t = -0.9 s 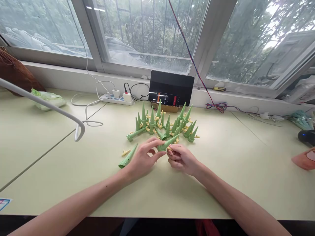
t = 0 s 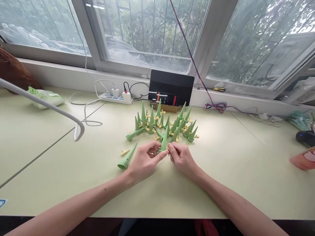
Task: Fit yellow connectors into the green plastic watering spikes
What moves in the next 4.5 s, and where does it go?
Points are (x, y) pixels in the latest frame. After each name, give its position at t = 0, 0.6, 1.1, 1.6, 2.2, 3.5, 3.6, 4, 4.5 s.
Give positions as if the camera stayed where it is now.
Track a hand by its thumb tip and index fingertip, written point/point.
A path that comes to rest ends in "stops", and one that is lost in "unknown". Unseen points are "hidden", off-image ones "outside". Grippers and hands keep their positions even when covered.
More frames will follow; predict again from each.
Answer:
left hand: (167, 151)/(161, 154) (167, 148)/(164, 152) (164, 149)/(169, 150) (163, 146)/(165, 148) (163, 145)/(163, 152) (163, 144)/(161, 153) (163, 145)/(160, 154) (164, 146)/(160, 156) (165, 149)/(169, 149)

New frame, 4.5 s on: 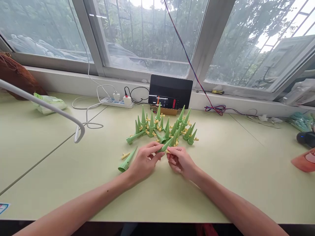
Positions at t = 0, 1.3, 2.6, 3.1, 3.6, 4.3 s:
left hand: (165, 152)/(169, 152) (163, 146)/(160, 158) (164, 145)/(163, 152) (165, 148)/(164, 156) (167, 152)/(160, 160) (166, 153)/(170, 152)
right hand: (167, 147)/(171, 159) (165, 153)/(171, 161) (165, 150)/(165, 152) (168, 150)/(167, 155) (168, 148)/(171, 157) (167, 147)/(174, 157)

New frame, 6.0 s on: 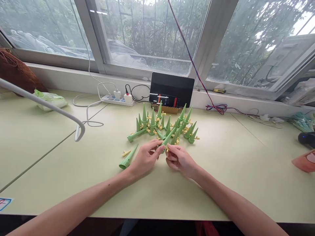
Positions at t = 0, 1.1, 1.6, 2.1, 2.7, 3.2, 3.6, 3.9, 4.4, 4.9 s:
left hand: (165, 146)/(168, 147) (165, 147)/(163, 157) (166, 151)/(171, 146) (164, 146)/(166, 147) (165, 147)/(169, 148) (164, 143)/(162, 153) (166, 145)/(163, 156) (166, 148)/(165, 155) (167, 150)/(167, 153) (167, 149)/(168, 149)

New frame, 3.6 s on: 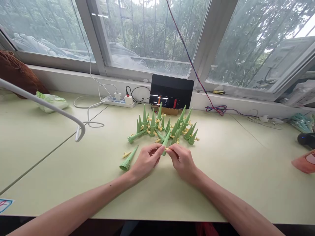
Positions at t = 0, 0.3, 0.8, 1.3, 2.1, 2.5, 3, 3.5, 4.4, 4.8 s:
green plastic watering spike: (166, 142) (166, 142) (166, 143) (166, 142) (164, 142) (159, 146) (157, 151) (157, 152) (159, 154) (159, 154)
left hand: (166, 146)/(163, 157) (166, 149)/(166, 156) (167, 151)/(168, 154) (167, 150)/(168, 150) (167, 150)/(164, 144) (163, 151)/(160, 144) (161, 152)/(157, 154) (162, 148)/(161, 151) (160, 147)/(163, 145) (161, 147)/(162, 147)
right hand: (168, 150)/(169, 157) (168, 149)/(173, 159) (170, 147)/(174, 158) (170, 146)/(173, 157) (167, 147)/(168, 153) (171, 145)/(170, 148) (170, 147)/(166, 150) (169, 149)/(162, 148) stops

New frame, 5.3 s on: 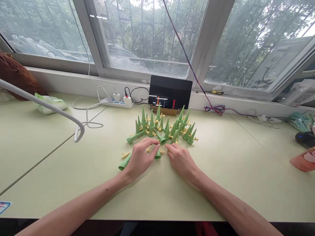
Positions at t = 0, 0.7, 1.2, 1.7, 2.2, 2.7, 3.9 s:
green plastic watering spike: (157, 153) (157, 153) (157, 153) (157, 153) (157, 153) (158, 151) (159, 145)
yellow plastic connector: (162, 151) (162, 151) (162, 151) (162, 151) (162, 151) (162, 152) (165, 145)
small yellow connector cap: hidden hidden (164, 149) (165, 148) (169, 145) stops
left hand: (159, 145)/(160, 146) (162, 147)/(162, 151) (163, 148)/(161, 155) (161, 147)/(162, 152) (159, 146)/(159, 152) (160, 147)/(160, 144) (163, 151)/(164, 143)
right hand: (171, 152)/(164, 150) (166, 151)/(161, 146) (166, 152)/(161, 145) (165, 151)/(163, 147) (169, 145)/(168, 147) (171, 144)/(171, 144) (171, 144)/(169, 145)

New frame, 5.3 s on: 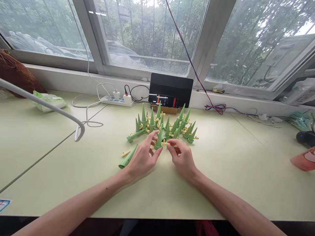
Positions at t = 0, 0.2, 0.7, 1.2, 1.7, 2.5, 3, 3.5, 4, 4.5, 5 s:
left hand: (161, 148)/(160, 131) (162, 148)/(161, 134) (161, 149)/(161, 136) (162, 150)/(162, 137) (161, 149)/(162, 137) (162, 149)/(162, 138) stops
right hand: (168, 145)/(166, 144) (167, 146)/(166, 145) (167, 146)/(165, 145) (168, 145)/(168, 153) (166, 147)/(166, 148) (166, 147)/(166, 151) (165, 148)/(166, 148) (167, 145)/(168, 153) (166, 146)/(167, 154) (166, 147)/(167, 151) (168, 144)/(169, 155)

